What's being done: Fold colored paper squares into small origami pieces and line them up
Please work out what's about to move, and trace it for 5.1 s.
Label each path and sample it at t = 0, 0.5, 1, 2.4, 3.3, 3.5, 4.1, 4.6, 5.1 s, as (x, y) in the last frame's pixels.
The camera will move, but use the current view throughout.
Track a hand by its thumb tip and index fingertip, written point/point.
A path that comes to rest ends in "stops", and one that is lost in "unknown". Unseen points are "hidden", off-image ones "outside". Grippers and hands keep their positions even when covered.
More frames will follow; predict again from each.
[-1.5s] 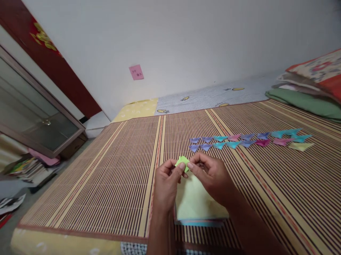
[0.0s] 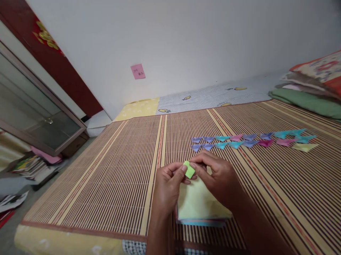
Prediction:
lime green origami piece: (189, 170) (189, 172) (180, 170) (183, 164) (186, 162) (185, 161) (187, 162) (186, 160) (184, 160)
left hand: (191, 164)/(195, 169) (193, 165)/(197, 171) (183, 162)/(184, 170) (187, 165)/(191, 167) (188, 162)/(192, 163) (187, 161)/(190, 163) (191, 164)/(192, 168) (187, 161)/(189, 166) (184, 161)/(185, 170)
right hand: (192, 163)/(191, 169) (190, 165)/(191, 168) (186, 172)/(182, 172) (190, 165)/(189, 169) (191, 163)/(195, 162) (192, 161)/(193, 159) (192, 160)/(192, 164) (191, 159)/(193, 166) (188, 161)/(190, 168)

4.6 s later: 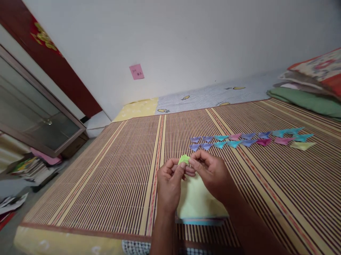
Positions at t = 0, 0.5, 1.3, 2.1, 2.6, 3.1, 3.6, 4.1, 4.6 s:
lime green origami piece: (184, 160) (183, 160) (183, 163) (188, 167) (187, 165) (189, 166) stops
left hand: (185, 161)/(187, 166) (182, 160)/(183, 169) (183, 161)/(182, 160) (187, 161)/(189, 166) (184, 161)/(186, 164) (187, 162)/(190, 165) (187, 162)/(189, 167) (188, 164)/(191, 168) (194, 167)/(192, 166)
right hand: (189, 159)/(191, 166) (187, 160)/(188, 168) (190, 161)/(188, 164) (192, 161)/(190, 166) (198, 160)/(195, 163) (195, 161)/(194, 166) (194, 163)/(194, 167) stops

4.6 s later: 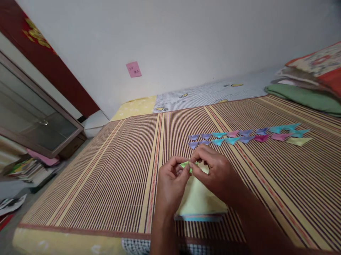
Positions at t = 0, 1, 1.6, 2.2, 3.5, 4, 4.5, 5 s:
left hand: (192, 165)/(190, 164) (180, 158)/(191, 164) (181, 159)/(186, 163) (179, 159)/(181, 163) (184, 162)/(184, 161) (188, 166)/(190, 167) (182, 165)/(187, 171) (187, 170)/(190, 173)

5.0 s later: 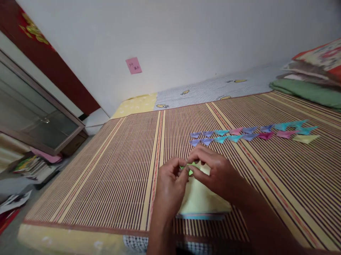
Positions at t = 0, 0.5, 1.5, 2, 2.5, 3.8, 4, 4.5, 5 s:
lime green origami piece: (189, 171) (190, 170) (188, 169) (185, 162) (186, 162) (189, 159) (190, 159) (191, 157) (188, 158)
left hand: (189, 168)/(192, 172) (187, 167)/(195, 171) (186, 165)/(192, 170) (183, 163)/(189, 168) (182, 161)/(188, 167) (184, 161)/(191, 163) (185, 160)/(192, 162) (186, 160)/(194, 160) (182, 159)/(187, 162)
right hand: (191, 165)/(190, 168) (192, 164)/(193, 169) (192, 163)/(191, 167) (191, 165)/(191, 171) (194, 162)/(193, 169) (197, 159)/(196, 163) (196, 158)/(196, 162) (198, 157)/(199, 162) (200, 156)/(195, 158)

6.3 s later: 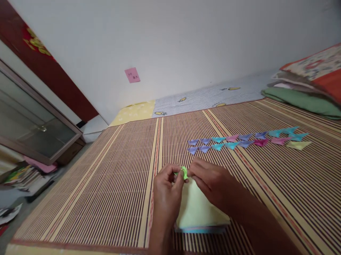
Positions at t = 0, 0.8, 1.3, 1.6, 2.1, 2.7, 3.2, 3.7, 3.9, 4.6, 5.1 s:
lime green origami piece: (184, 172) (191, 171) (199, 170) (194, 169) (191, 167) (190, 167) (192, 168) (276, 145) (291, 148) (278, 147) (274, 147)
left hand: (183, 170)/(186, 177) (185, 173)/(192, 176) (191, 175)/(199, 177) (185, 172)/(192, 174) (186, 171)/(191, 170) (181, 164)/(178, 159) (184, 164)/(182, 170) (183, 163)/(180, 161) (186, 164)/(184, 163) (183, 163)/(182, 163) (182, 163)/(180, 163)
right hand: (192, 173)/(192, 184) (196, 172)/(199, 178) (203, 172)/(206, 176) (205, 166)/(206, 171) (198, 168)/(194, 169) (198, 165)/(197, 173) (197, 167)/(195, 174) (286, 147)/(283, 152) (300, 148)/(301, 154) (291, 145)/(286, 147) (276, 151)/(277, 153)

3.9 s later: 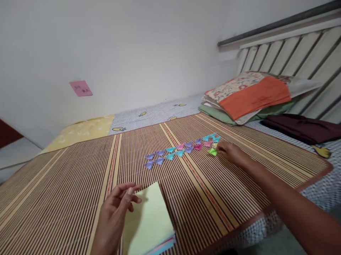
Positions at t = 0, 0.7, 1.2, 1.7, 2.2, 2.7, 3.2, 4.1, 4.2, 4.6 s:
pale yellow paper sheet: (147, 220) (147, 220) (147, 220) (147, 220) (147, 220) (147, 220) (147, 220) (141, 212) (143, 210) (136, 185)
left hand: (134, 188)/(135, 186) (132, 187)/(134, 186) (130, 188)/(132, 187) (129, 189)/(130, 188) (128, 189)/(130, 188) (127, 189)/(129, 188) (127, 202)/(129, 201) (139, 216)/(143, 221) (137, 205)/(138, 214) (130, 180)/(131, 183)
right hand: (218, 150)/(219, 154) (215, 148)/(213, 150) (209, 154)/(210, 155) (208, 153)/(210, 154) (209, 153)/(209, 154) (209, 153)/(208, 154) (172, 203)/(168, 203) (159, 213)/(154, 208) (153, 208)/(148, 198) (145, 180)/(146, 179)

